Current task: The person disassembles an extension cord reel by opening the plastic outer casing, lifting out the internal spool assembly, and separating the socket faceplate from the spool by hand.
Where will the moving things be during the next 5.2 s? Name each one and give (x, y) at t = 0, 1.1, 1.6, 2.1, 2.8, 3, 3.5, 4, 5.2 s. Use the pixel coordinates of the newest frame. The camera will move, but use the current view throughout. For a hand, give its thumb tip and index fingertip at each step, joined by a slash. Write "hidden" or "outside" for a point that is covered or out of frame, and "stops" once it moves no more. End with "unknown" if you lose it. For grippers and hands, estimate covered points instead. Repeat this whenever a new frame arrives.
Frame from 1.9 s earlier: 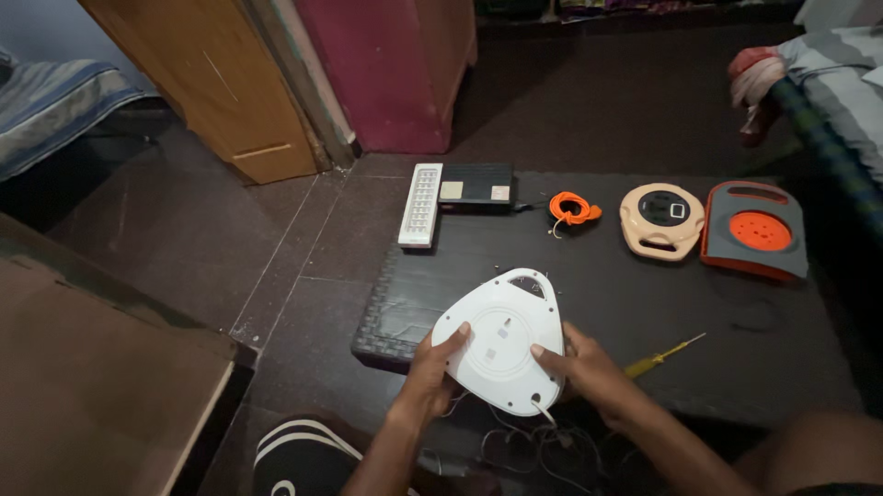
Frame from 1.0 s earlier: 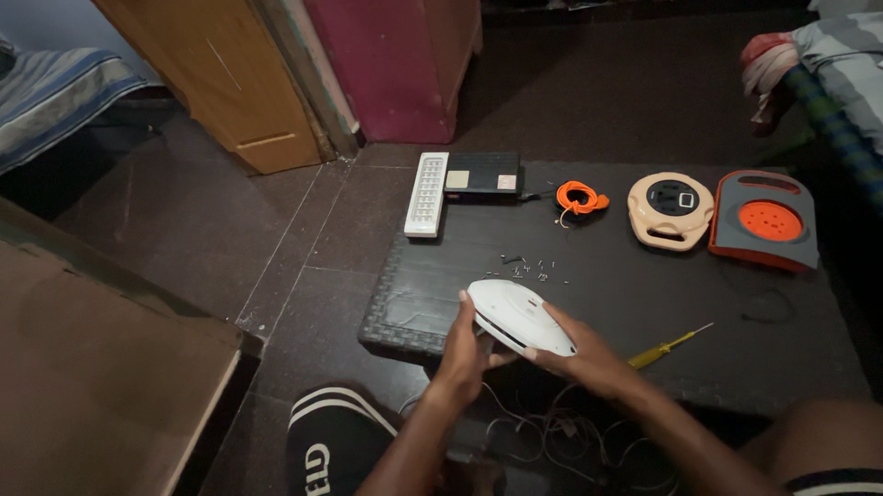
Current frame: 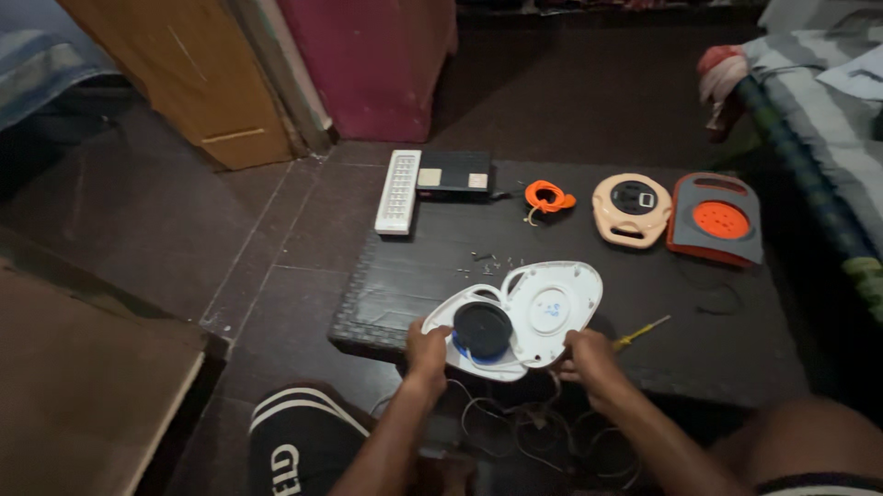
white back casing half: (550, 310) (538, 301) (547, 296) (549, 308) (554, 309) (554, 316) (556, 313) (548, 317) (571, 297)
white front casing half with round hole: (469, 338) (473, 326) (461, 318) (461, 318) (461, 318) (461, 318) (461, 318) (469, 322) (516, 290)
blue socket faceplate: (476, 354) (476, 326) (509, 310) (515, 307) (528, 309) (531, 316) (531, 309) (535, 306) (509, 280)
black spool: (481, 328) (496, 313) (531, 310) (542, 313) (555, 314) (556, 321) (561, 316) (543, 334) hidden
left hand: (448, 326)/(431, 313) (471, 324)/(453, 312) (529, 324)/(509, 309) (538, 322)/(500, 278) (551, 339)/(527, 272) (547, 350)/(537, 277) (526, 314)/(509, 272) (455, 332)/(435, 361) (543, 324)/(547, 292)
right hand: (568, 339)/(556, 343) (536, 348)/(543, 340) (537, 348)/(541, 347) (543, 350)/(532, 346) (560, 343)/(546, 334) (564, 345)/(554, 340) (565, 333)/(554, 327) (567, 330)/(559, 324) (552, 337)/(545, 323)

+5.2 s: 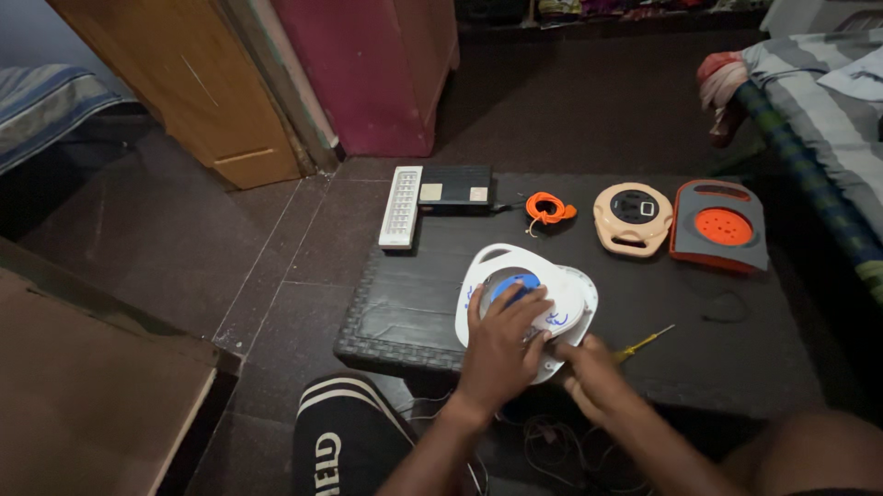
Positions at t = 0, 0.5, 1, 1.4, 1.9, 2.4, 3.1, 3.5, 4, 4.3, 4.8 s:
white back casing half: (577, 306) (567, 302) (525, 373) (546, 381) (524, 343) hidden hidden hidden (513, 370) hidden hidden
white front casing half with round hole: (517, 300) (511, 297) (522, 303) (513, 315) (518, 321) (515, 326) (511, 315) stops
blue socket faceplate: (513, 291) (510, 291) (518, 296) (512, 307) (518, 314) (515, 319) (512, 308) (511, 305) stops
left hand: (546, 335)/(548, 302) (552, 339)/(558, 311) (458, 282)/(411, 261) (446, 279)/(463, 265) (477, 291)/(462, 267) (474, 291)/(475, 279) (479, 294)/(470, 277) (446, 286)/(472, 280) (455, 293)/(466, 290) (462, 293)/(464, 285) (463, 293)/(467, 288)
right hand: (558, 347)/(552, 332) (557, 345)/(544, 329) (558, 352)/(535, 334) (581, 313)/(542, 310) (577, 310)/(546, 319) (569, 312)/(544, 319) (553, 317)/(535, 316) (556, 308)/(537, 313) (556, 316)/(538, 313) (545, 323)/(537, 314) (542, 325)/(547, 313)

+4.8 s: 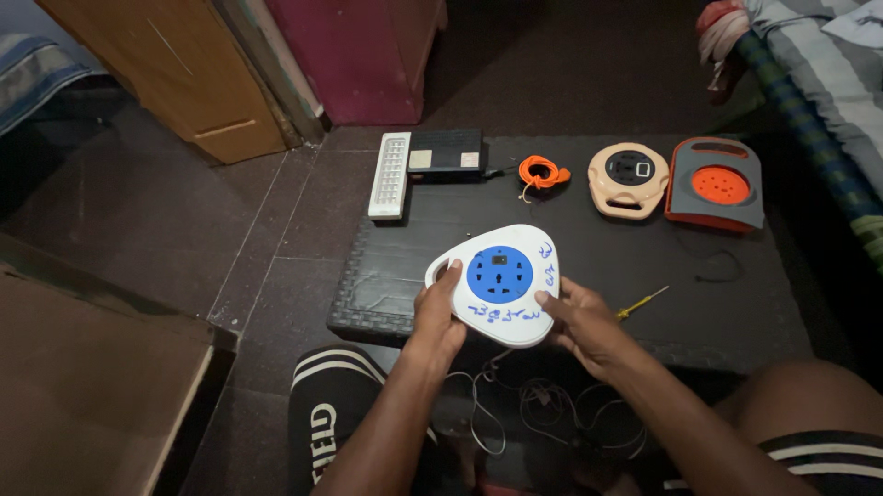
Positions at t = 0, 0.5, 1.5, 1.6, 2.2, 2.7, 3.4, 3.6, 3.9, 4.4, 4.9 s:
white back casing half: hidden hidden (484, 281) (484, 277) (484, 291) (508, 304) (509, 305) (506, 306) (509, 310) (508, 310) (504, 321)
white front casing half with round hole: (498, 282) (502, 281) (484, 318) (482, 321) hidden hidden hidden hidden hidden hidden hidden
left hand: (456, 264)/(460, 258) (458, 263)/(460, 251) (413, 247)/(472, 238) (410, 244)/(473, 237) (460, 278)/(460, 238) (484, 299)/(484, 249) (487, 289)/(487, 272) (485, 289)/(483, 271) (487, 296)/(488, 274) (486, 293)/(486, 274) (475, 272)/(485, 275)
right hand: (536, 293)/(542, 281) (533, 302)/(531, 283) (530, 304)/(511, 267) (530, 304)/(507, 272) (529, 312)/(522, 275) (538, 292)/(533, 281) (538, 291)/(545, 291) (538, 295)/(538, 290) (539, 287)/(528, 278) (536, 282)/(531, 288) (528, 297)/(524, 298)

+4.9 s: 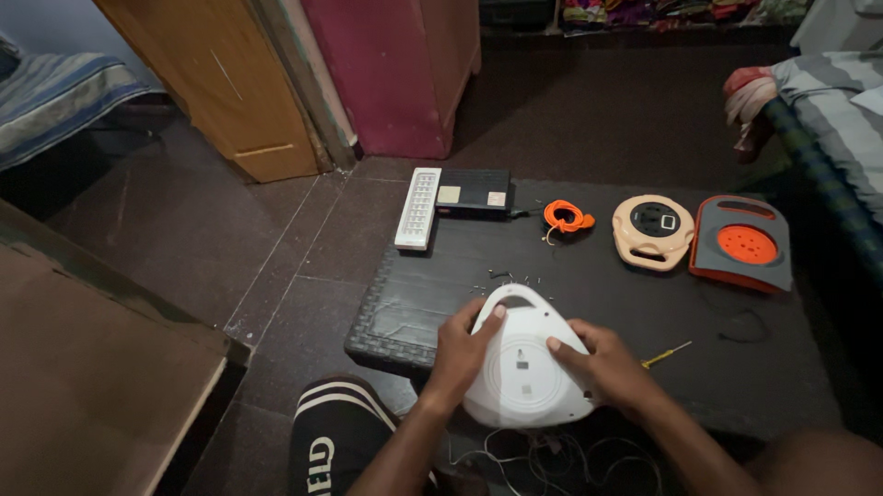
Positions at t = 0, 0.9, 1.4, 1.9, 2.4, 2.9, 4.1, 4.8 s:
white back casing half: (524, 362) (522, 367) (510, 351) (505, 346) (510, 340) (526, 356) (546, 306) (599, 306)
white front casing half with round hole: hidden hidden hidden (515, 298) (524, 295) hidden (518, 359) (522, 366)
left hand: (500, 311)/(508, 314) (488, 303)/(481, 297) (456, 298)/(461, 296) (444, 284)/(453, 277) (448, 282)/(454, 277) (467, 296)/(474, 295) (488, 319)/(520, 317) (490, 327)/(515, 319)
right hand: (550, 341)/(545, 341) (558, 321)/(539, 321) (562, 339)/(561, 300) (552, 379)/(555, 317) (569, 362)/(567, 311) (570, 338)/(578, 322) (560, 339)/(562, 309) (619, 320)/(603, 325)

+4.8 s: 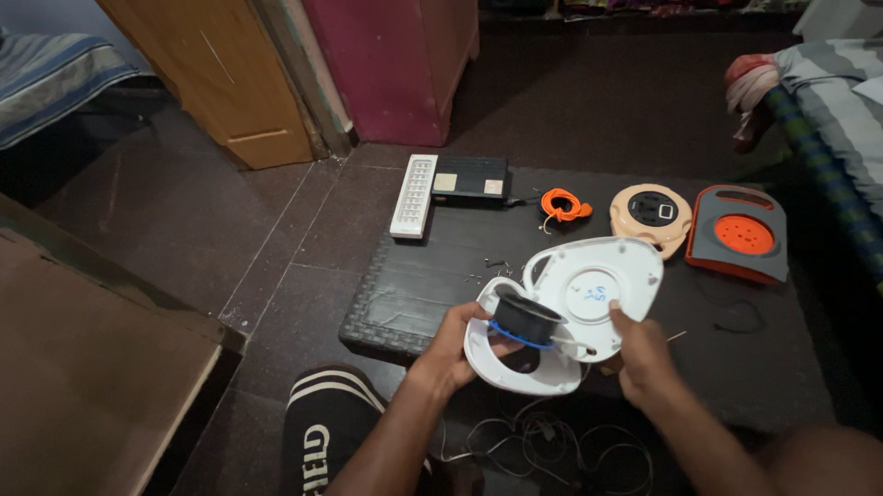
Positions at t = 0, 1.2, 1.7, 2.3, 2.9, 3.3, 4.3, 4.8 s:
white back casing half: (595, 292) (624, 295) (622, 295) (619, 304) (611, 331) stops
blue socket faceplate: (520, 338) (550, 361) (560, 316) (541, 288) (585, 304) (563, 294) (548, 306) (575, 307)
black spool: (527, 317) (568, 342) (569, 303) (555, 280) (605, 302) (608, 298) (599, 299) (624, 290)
left hand: (486, 312)/(511, 304) (494, 323)/(498, 290) (567, 337)/(545, 278) (576, 294)/(532, 259) (614, 336)/(594, 265) (576, 296)/(561, 259) (576, 301)/(569, 284) (560, 270)/(577, 267)
right hand: (615, 306)/(598, 312) (587, 337)/(621, 319) (612, 299)/(589, 321) (601, 329)/(606, 306) (603, 292)/(609, 268) (639, 278)/(610, 277) (582, 319)/(591, 289) (609, 319)/(612, 300)

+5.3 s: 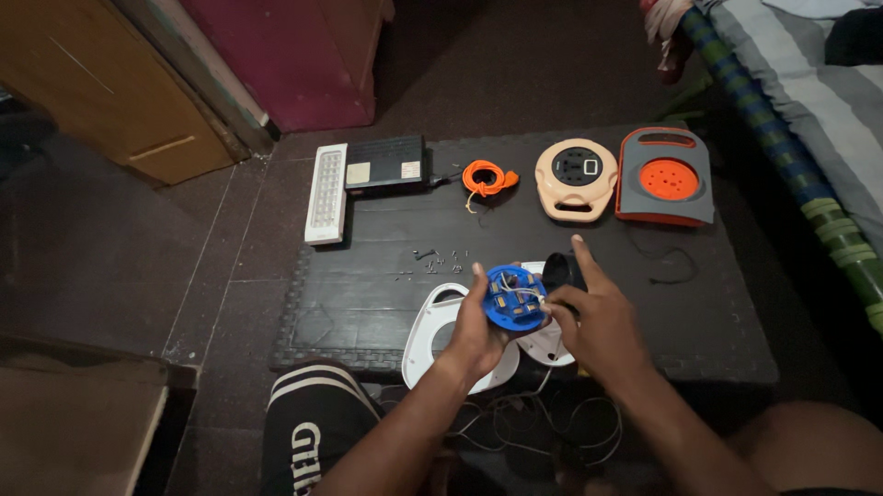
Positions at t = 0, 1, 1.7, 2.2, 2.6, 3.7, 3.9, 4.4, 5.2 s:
blue socket faceplate: (515, 298) (517, 303) (521, 311) (521, 311) (513, 303) (505, 295) (507, 295) (519, 282) (527, 266)
black spool: (561, 278) (561, 275) (550, 282) (565, 287) (566, 282) (559, 302) (559, 306) (558, 315) (562, 307)
left hand: (471, 269)/(517, 268) (531, 296)/(533, 283) (533, 299)/(543, 300) (530, 306)/(537, 292) (517, 294)/(529, 289) (510, 284)/(521, 283) (516, 285)/(524, 280) (502, 273)/(518, 268) (516, 283)/(491, 240)
right hand: (548, 313)/(551, 305) (545, 306)/(552, 300) (544, 309)/(549, 305) (552, 310)/(555, 307) (546, 305)/(556, 306) (537, 316)/(546, 312) (536, 309)/(531, 302) (547, 296)/(539, 300) (557, 279)/(547, 284)

